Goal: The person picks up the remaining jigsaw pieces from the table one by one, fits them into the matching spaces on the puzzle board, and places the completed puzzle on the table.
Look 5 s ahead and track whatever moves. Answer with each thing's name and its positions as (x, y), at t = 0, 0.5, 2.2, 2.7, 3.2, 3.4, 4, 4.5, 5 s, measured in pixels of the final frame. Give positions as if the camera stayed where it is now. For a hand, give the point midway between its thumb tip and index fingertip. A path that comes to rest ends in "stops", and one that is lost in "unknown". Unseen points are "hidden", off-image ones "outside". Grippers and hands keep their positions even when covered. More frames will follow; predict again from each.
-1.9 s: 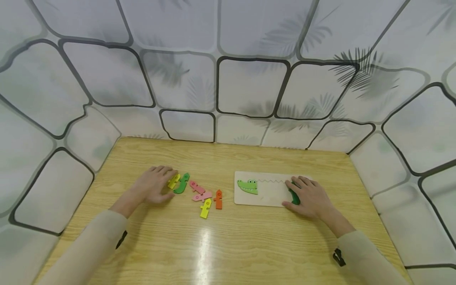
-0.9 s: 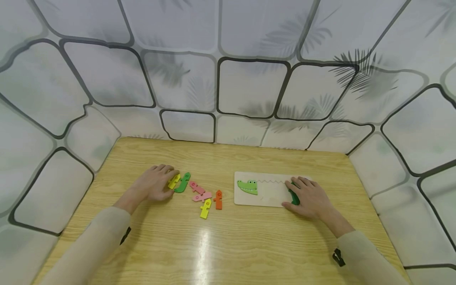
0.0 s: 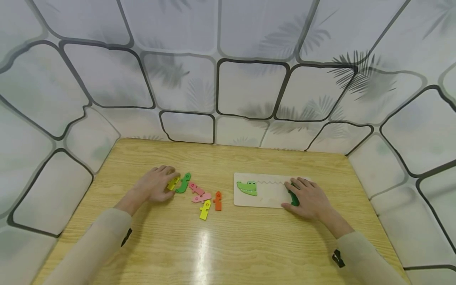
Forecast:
yellow puzzle piece: (173, 183) (171, 183) (169, 185) (169, 186) (169, 186) (169, 186) (174, 185) (184, 185) (196, 185)
left hand: (178, 182) (175, 182) (172, 184) (172, 185) (172, 185) (172, 186) (177, 184) (186, 184) (199, 185)

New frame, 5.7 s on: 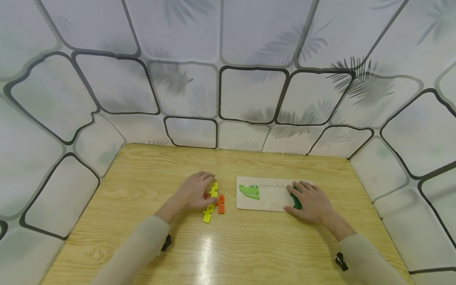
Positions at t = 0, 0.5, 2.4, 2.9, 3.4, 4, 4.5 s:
yellow puzzle piece: (214, 189) (221, 190) (246, 190) (252, 191) (255, 190) (259, 191) (262, 191)
left hand: (217, 188) (224, 189) (249, 190) (254, 190) (258, 190) (261, 191) (265, 190)

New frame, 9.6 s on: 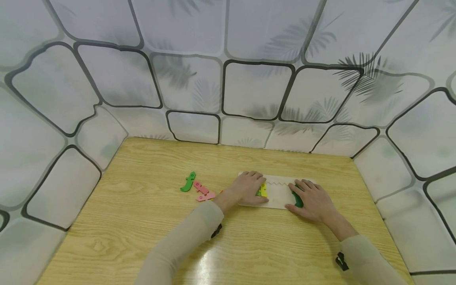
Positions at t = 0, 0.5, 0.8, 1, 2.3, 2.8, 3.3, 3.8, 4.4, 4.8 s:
left hand: (267, 189) (261, 186) (253, 185) (249, 184) (222, 178) (211, 178) (203, 179) (196, 179) stops

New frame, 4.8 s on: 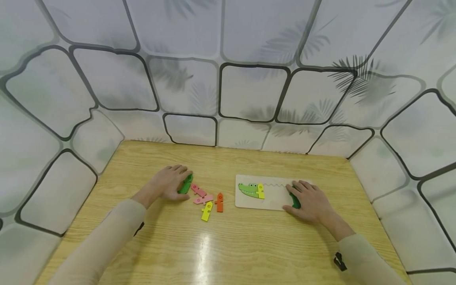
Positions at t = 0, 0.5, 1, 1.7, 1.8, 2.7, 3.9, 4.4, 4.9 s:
green leg-shaped puzzle piece: (186, 184) (185, 185) (185, 184) (184, 185) (184, 185) (185, 183) (203, 182) (211, 183) (222, 187)
left hand: (191, 183) (191, 184) (189, 181) (187, 182) (187, 182) (188, 182) (206, 180) (213, 183) (224, 186)

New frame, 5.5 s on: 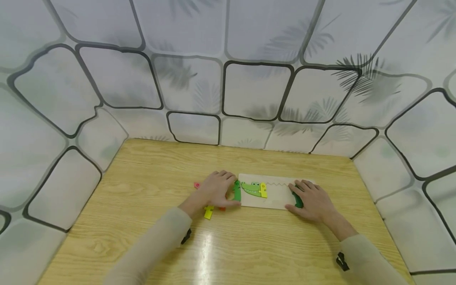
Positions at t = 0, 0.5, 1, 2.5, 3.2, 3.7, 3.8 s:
green leg-shaped puzzle piece: (237, 191) (244, 192) (250, 193) (265, 192) (269, 192) stops
left hand: (239, 190) (247, 192) (252, 192) (267, 191) stops

